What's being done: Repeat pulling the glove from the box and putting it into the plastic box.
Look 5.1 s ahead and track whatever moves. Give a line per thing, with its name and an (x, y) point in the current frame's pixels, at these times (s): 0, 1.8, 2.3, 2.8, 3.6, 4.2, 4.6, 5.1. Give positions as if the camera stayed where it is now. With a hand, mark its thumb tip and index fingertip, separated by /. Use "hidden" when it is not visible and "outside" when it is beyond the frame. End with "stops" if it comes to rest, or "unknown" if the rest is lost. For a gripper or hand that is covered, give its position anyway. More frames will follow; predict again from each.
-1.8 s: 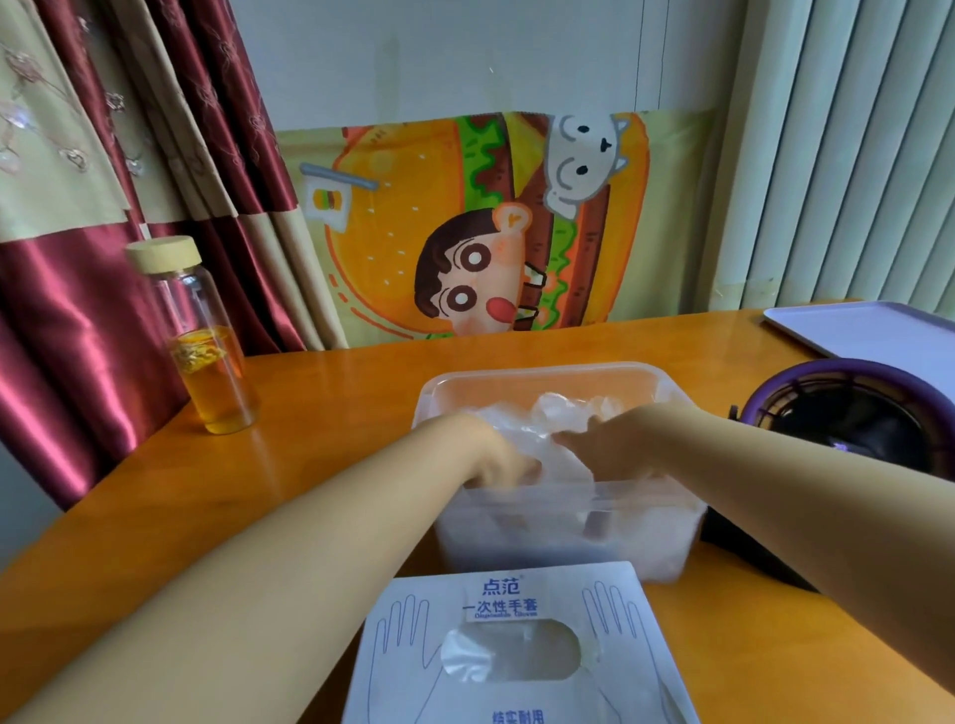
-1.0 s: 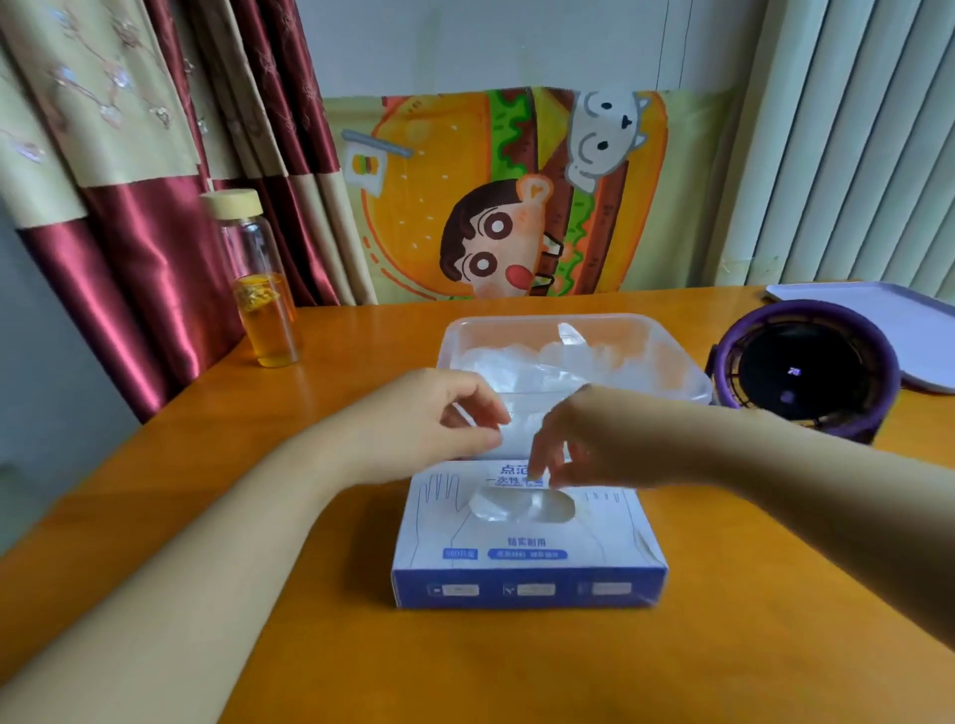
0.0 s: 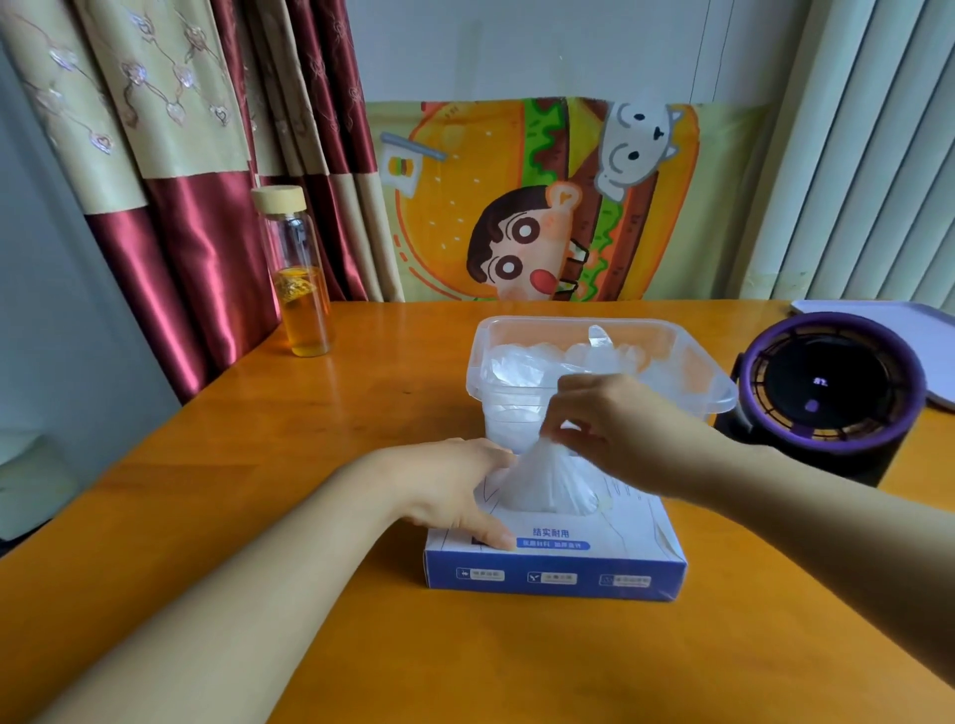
clear disposable plastic glove: (546, 481) (698, 331) (707, 318) (686, 305) (542, 316) (484, 327) (576, 346) (583, 380)
clear disposable plastic glove: hidden (526, 405) (521, 458) (516, 508) stops
left hand: (529, 539)/(534, 463) (478, 375)/(521, 360) unknown
right hand: (546, 425)/(536, 429) (622, 328)/(614, 315) (646, 310)/(644, 317) (599, 306)/(588, 307) (561, 277)/(548, 264) (524, 302)/(500, 276) (622, 358)/(598, 329) (599, 389)/(581, 346)

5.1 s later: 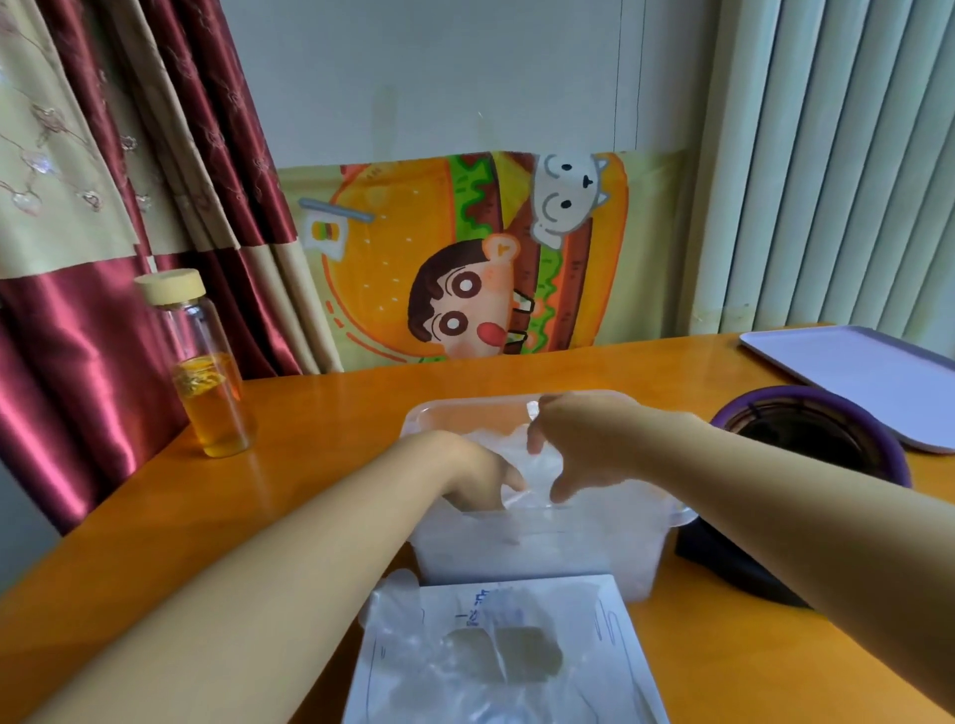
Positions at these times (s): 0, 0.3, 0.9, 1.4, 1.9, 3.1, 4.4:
clear disposable plastic glove: (470, 664) (470, 664) (470, 664) (470, 664) (493, 652) (450, 483) (487, 447)
left hand: (503, 514)/(529, 478) (517, 516)/(515, 472) (483, 490)/(515, 473) (517, 523)/(522, 505) (516, 687)/(524, 584) (423, 345)/(440, 351) (486, 372)/(494, 340)
right hand: (548, 490)/(524, 434) (560, 479)/(521, 452) (542, 485)/(544, 467) (535, 559)/(526, 526) (532, 606)/(511, 563) (485, 449)/(467, 452) (555, 422)/(540, 356)

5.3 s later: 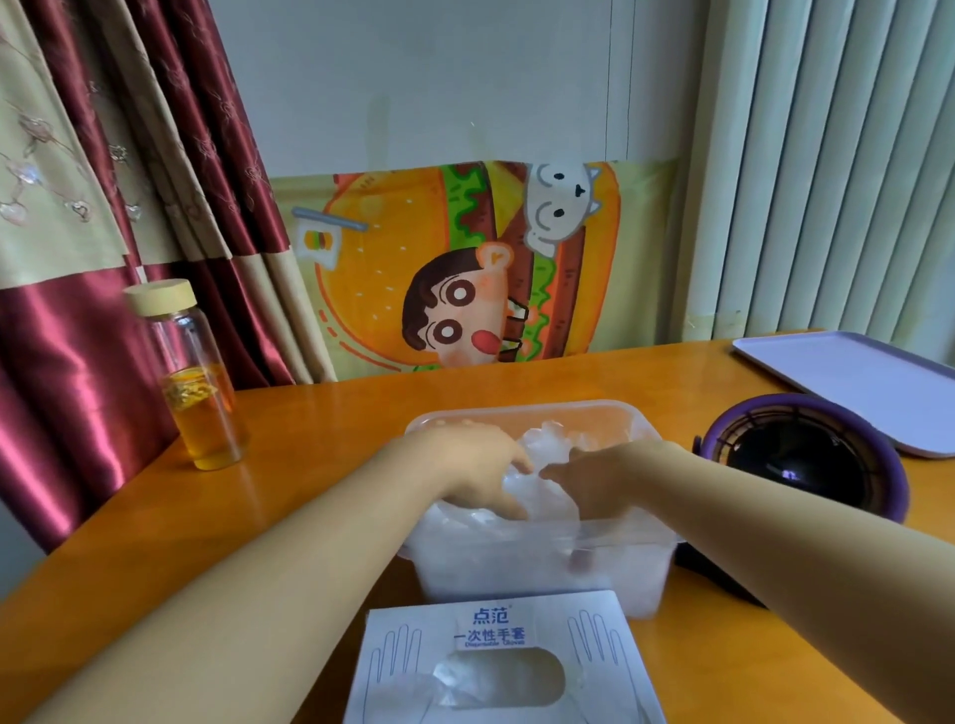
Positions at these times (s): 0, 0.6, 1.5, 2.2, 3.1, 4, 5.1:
clear disposable plastic glove: hidden hidden (466, 600) (461, 527) (472, 477) (499, 466) (533, 480)
left hand: (526, 508)/(532, 463) (492, 489)/(501, 441) (412, 488)/(429, 514) (293, 419)/(294, 407) (422, 356)/(432, 363) (491, 422)/(492, 393) (526, 498)/(519, 448)
right hand: (559, 543)/(531, 463) (542, 502)/(520, 445) (466, 666)/(465, 650) (519, 458)/(521, 488) (476, 409)/(455, 406) (528, 443)/(534, 391) (553, 510)/(528, 441)

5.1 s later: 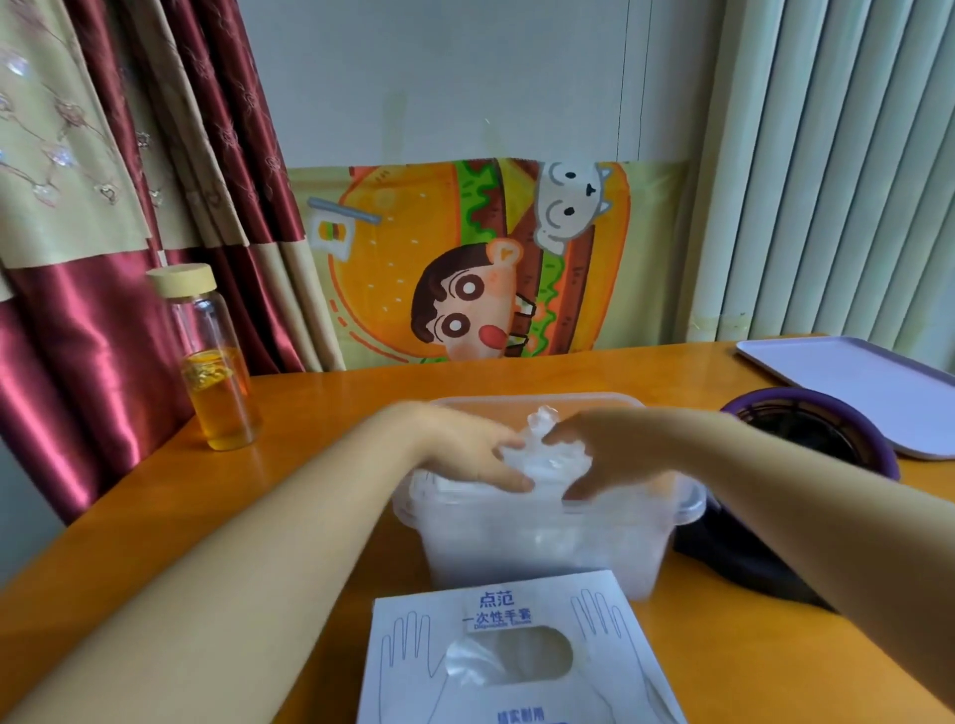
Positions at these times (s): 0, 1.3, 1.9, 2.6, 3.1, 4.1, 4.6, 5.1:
clear disposable plastic glove: hidden (494, 650) (479, 576) (482, 541) (422, 503) (490, 454) (541, 463) (528, 478)
left hand: (534, 481)/(527, 436) outside/(495, 607) outside/(493, 620) (469, 483)/(483, 439) (431, 427)/(436, 427) (474, 400)/(486, 356) (512, 513)/(526, 461) (482, 502)/(476, 487)
right hand: (559, 494)/(536, 430) (492, 586)/(486, 593) (523, 475)/(511, 481) (507, 425)/(507, 447) (513, 456)/(540, 444) (533, 450)/(536, 371) (562, 445)/(562, 402) (558, 507)/(531, 451)

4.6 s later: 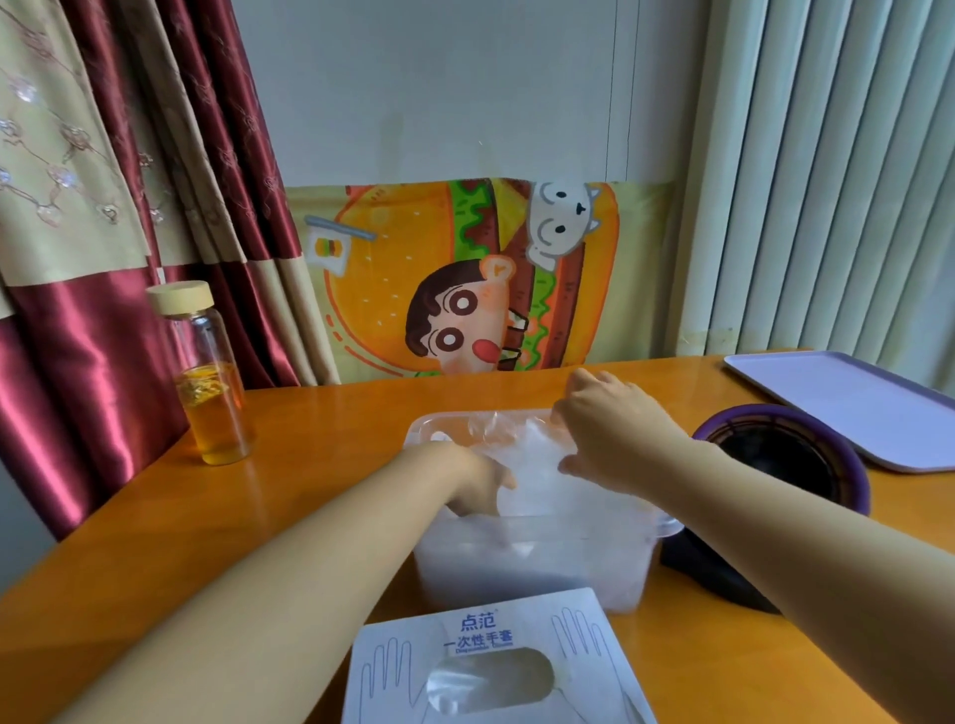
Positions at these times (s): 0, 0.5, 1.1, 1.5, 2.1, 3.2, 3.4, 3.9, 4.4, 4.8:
clear disposable plastic glove: hidden hidden hidden hidden (481, 672) (485, 564) (455, 524) (463, 484) (508, 464) (552, 484)
left hand: (501, 527)/(516, 475) (472, 516)/(468, 501) (487, 485)/(483, 445) outside/(474, 616) outside/(466, 617) (469, 467)/(468, 456) (417, 424)/(408, 446) (379, 396)/(376, 398) (387, 375)/(390, 344) (520, 513)/(527, 494)
right hand: (550, 460)/(550, 417) (547, 521)/(522, 465) (531, 489)/(512, 446) (479, 681)/(459, 666) (484, 652)/(472, 648) (482, 519)/(442, 544) (529, 429)/(487, 481) (513, 475)/(533, 416) (588, 454)/(588, 389) (583, 429)/(565, 373)

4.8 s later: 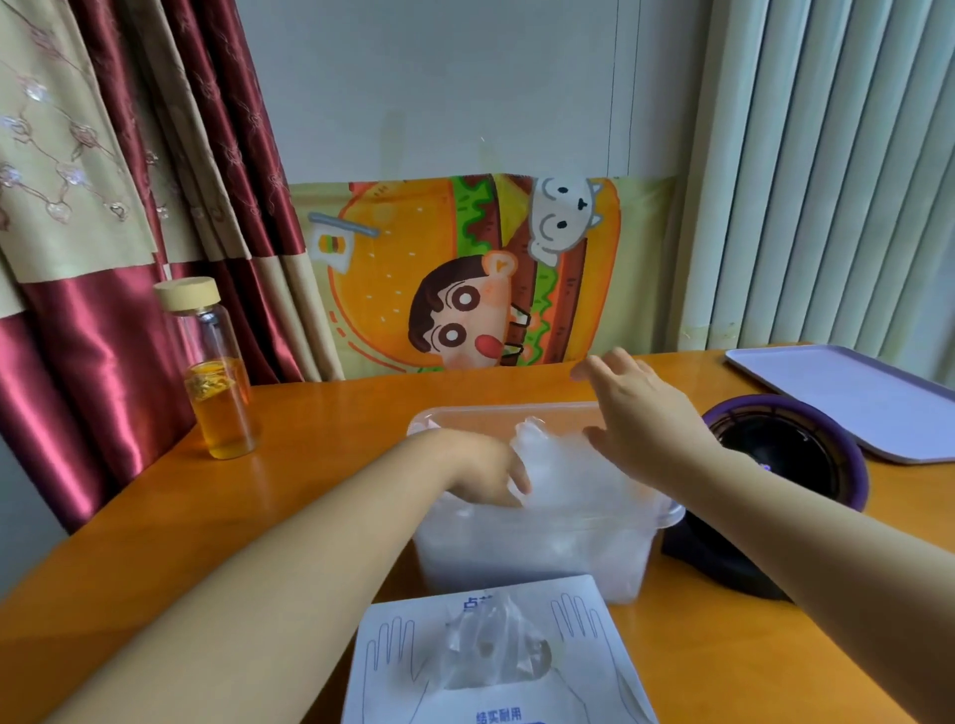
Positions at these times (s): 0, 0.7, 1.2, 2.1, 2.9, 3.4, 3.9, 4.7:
clear disposable plastic glove: (555, 475) (531, 493) (525, 489) hidden hidden hidden hidden hidden
clear disposable plastic glove: (492, 642) (492, 642) (492, 642) (493, 627) (462, 452) (464, 491) (461, 449) (374, 492)
left hand: (524, 502)/(530, 485) (484, 513)/(511, 477) (494, 511)/(491, 484) (486, 632)/(467, 634) (413, 439)/(446, 453) (483, 449)/(431, 355) (394, 379)/(412, 384) (304, 422)/(330, 382)
right hand: (585, 420)/(567, 366) (572, 517)/(560, 477) (540, 486)/(538, 471) (505, 620)/(512, 622) (546, 421)/(570, 331) (454, 403)/(460, 420) (472, 377)/(491, 354) (399, 412)/(369, 368)

